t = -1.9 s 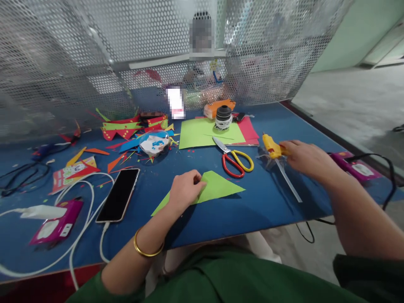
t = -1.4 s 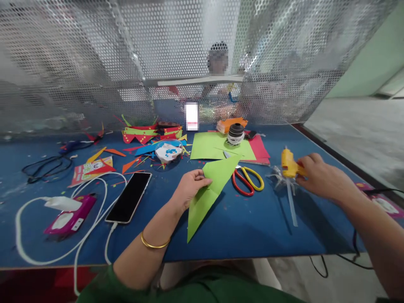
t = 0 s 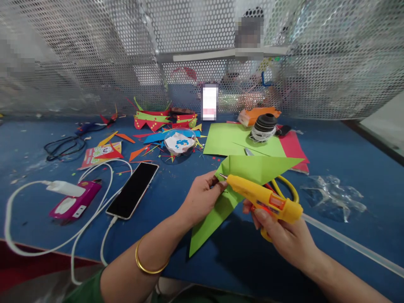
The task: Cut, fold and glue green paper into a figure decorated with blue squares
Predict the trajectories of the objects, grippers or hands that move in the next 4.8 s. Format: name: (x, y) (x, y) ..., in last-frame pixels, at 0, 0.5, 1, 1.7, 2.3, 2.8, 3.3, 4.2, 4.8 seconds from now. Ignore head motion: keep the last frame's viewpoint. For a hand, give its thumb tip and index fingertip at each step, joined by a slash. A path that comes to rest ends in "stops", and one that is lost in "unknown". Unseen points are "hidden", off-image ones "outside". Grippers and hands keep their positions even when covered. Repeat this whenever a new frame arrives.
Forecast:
folded green paper figure: (232, 189) (231, 190) (232, 191) (232, 191) (233, 191) (234, 191) (224, 191) (226, 196) (229, 213)
yellow hot glue gun: (266, 201) (266, 201) (266, 202) (266, 201) (267, 202) (272, 203) (348, 164) (346, 184) (374, 200)
left hand: (235, 181)/(238, 182) (233, 183)/(240, 182) (235, 183)/(241, 181) (233, 184)/(241, 180) (235, 183)/(241, 180) (235, 183)/(238, 183) (230, 181)/(230, 177) (231, 187)/(234, 186) (238, 195)/(241, 193)
right hand: (253, 207)/(242, 206) (253, 207)/(244, 208) (250, 207)/(244, 208) (250, 208)/(245, 209) (251, 207)/(247, 210) (258, 212)/(248, 211) (319, 166)/(317, 175) (347, 199)/(361, 199) (237, 189)/(242, 178)

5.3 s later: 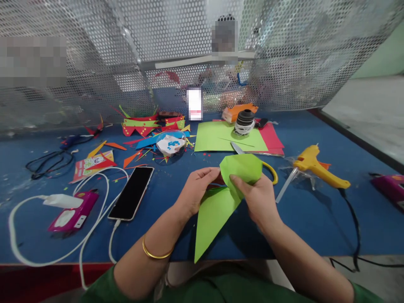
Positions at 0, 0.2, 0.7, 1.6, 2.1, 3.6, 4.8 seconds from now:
folded green paper figure: (226, 195) (226, 196) (230, 192) (236, 197) (236, 196) (229, 198) (228, 191)
left hand: (223, 169)/(227, 173) (224, 171)/(222, 175) (225, 171)/(221, 179) (234, 185)/(229, 193) (234, 185)/(229, 194) (225, 177)/(222, 185) (227, 175)/(221, 180)
right hand: (230, 175)/(233, 170) (229, 177)/(231, 170) (228, 177)/(229, 171) (231, 174)/(235, 173) (229, 178)/(234, 173) (228, 176)/(230, 173) (223, 183)/(224, 176)

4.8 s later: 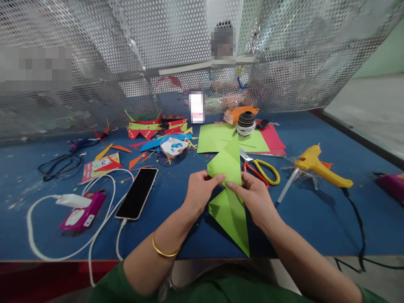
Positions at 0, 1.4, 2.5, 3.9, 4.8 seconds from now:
folded green paper figure: (230, 190) (228, 185) (236, 178) (230, 174) (232, 188)
yellow hot glue gun: (317, 164) (317, 164) (313, 161) (251, 192) (254, 195)
left hand: (229, 175)/(224, 179) (219, 165)/(216, 174) (226, 173)/(228, 172) (224, 172)/(226, 169) (228, 172)/(229, 171)
right hand: (225, 182)/(226, 176) (228, 180)/(228, 177) (314, 173)/(315, 170) (242, 196)/(245, 196) (242, 196)/(244, 195)

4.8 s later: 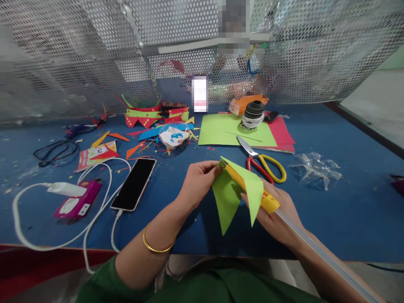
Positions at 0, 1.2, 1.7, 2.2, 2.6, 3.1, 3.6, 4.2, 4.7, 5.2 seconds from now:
folded green paper figure: (235, 185) (232, 180) (232, 181) (239, 170) (238, 169) (236, 170) (236, 175) (237, 175) (243, 174) (248, 173)
yellow hot glue gun: (259, 194) (253, 189) (252, 190) (253, 190) (257, 191) (254, 190) (313, 160) (337, 163) stops
left hand: (232, 167)/(231, 166) (229, 167)/(231, 164) (227, 165)/(231, 165) (226, 168)/(231, 165) (226, 168)/(230, 165) (226, 167)/(230, 164) (225, 167)/(228, 164) (225, 168)/(228, 166) (230, 174)/(236, 169) (236, 172)/(230, 183)
right hand: (245, 194)/(247, 193) (244, 192)/(252, 198) (244, 193)/(252, 199) (243, 193)/(253, 199) (246, 194)/(256, 201) (245, 194)/(254, 200) (301, 174)/(305, 164) (333, 168)/(328, 164) (241, 169)/(242, 164) (241, 174)/(245, 167)

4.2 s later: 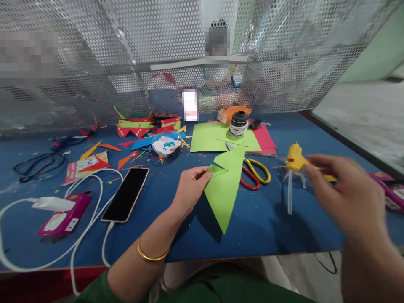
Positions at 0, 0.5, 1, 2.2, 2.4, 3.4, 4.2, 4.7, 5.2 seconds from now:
folded green paper figure: (227, 178) (230, 178) (235, 177) (236, 180) stops
left hand: (215, 172)/(218, 170) (220, 178)/(225, 173) (224, 176)/(221, 187) (233, 186)/(222, 192) (233, 184)/(223, 192) (232, 184)/(220, 190) (229, 182)/(221, 190) (227, 176)/(221, 187) (226, 180)/(221, 185)
right hand: (303, 167)/(300, 164) (228, 172)/(230, 168) (229, 177)/(233, 171) (229, 176)/(234, 172) (229, 175)/(234, 172) (230, 176)/(234, 173) (231, 175)/(235, 170) (233, 174)/(237, 170) (230, 175)/(234, 170)

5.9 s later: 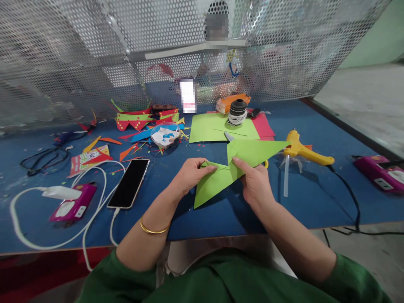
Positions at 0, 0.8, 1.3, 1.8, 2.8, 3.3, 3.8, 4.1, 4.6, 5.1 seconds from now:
folded green paper figure: (233, 167) (207, 184) (208, 187) (208, 187) (208, 187) (208, 187) (207, 185) stops
left hand: (220, 168)/(214, 172) (191, 170)/(191, 159) (210, 202)/(201, 181) (214, 205)/(210, 182) (203, 199)/(206, 200) (206, 199)/(208, 203) (206, 196)/(207, 201) (206, 196)/(206, 202) (206, 195)/(205, 202) (207, 198)/(208, 197)
right hand: (233, 157)/(237, 153) (247, 170)/(250, 163) (209, 206)/(211, 178) (209, 206)/(210, 178) (230, 197)/(224, 196) (219, 197)/(218, 200) (218, 196)/(219, 200) stops

